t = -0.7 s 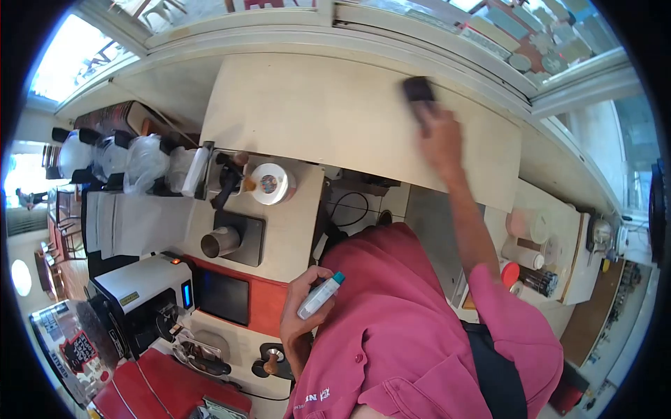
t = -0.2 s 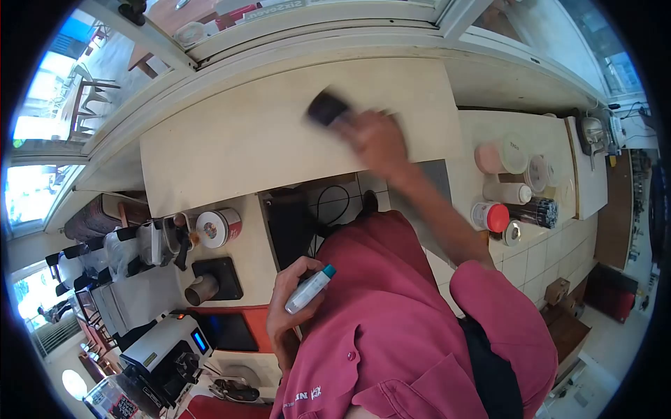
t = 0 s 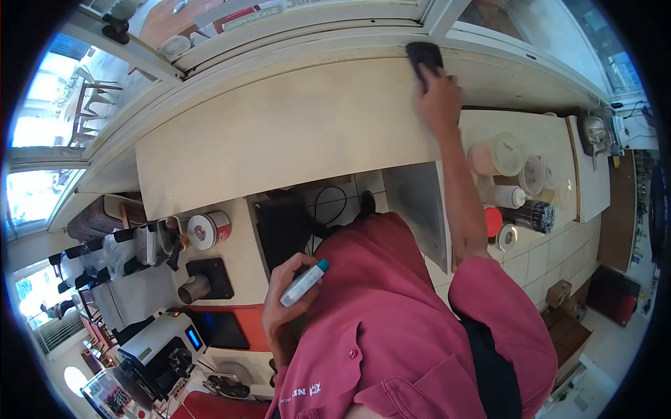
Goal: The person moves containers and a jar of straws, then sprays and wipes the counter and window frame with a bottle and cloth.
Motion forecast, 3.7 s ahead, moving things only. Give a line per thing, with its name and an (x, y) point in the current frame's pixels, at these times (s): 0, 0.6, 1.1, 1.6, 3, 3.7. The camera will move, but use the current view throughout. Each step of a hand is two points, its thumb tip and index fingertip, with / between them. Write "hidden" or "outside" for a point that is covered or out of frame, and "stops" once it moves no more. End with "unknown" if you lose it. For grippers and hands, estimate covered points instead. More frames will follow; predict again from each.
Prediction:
black cleaning cloth: (425, 61) (386, 129) (428, 269) (445, 318) (513, 312) (558, 280)
spray bottle with white head and teal nozzle: (303, 285) (373, 257) (381, 273) (399, 295) (509, 313) (542, 254)
left hand: (319, 286)/(316, 270) (389, 253)/(386, 239) (395, 270)/(397, 258) (411, 294)/(416, 285) (514, 311)/(518, 304) (544, 252)/(548, 245)
right hand: (418, 89)/(416, 71) (389, 159)/(380, 139) (448, 254)/(427, 243) (462, 315)/(448, 294) (524, 308)/(522, 301) (558, 277)/(563, 277)

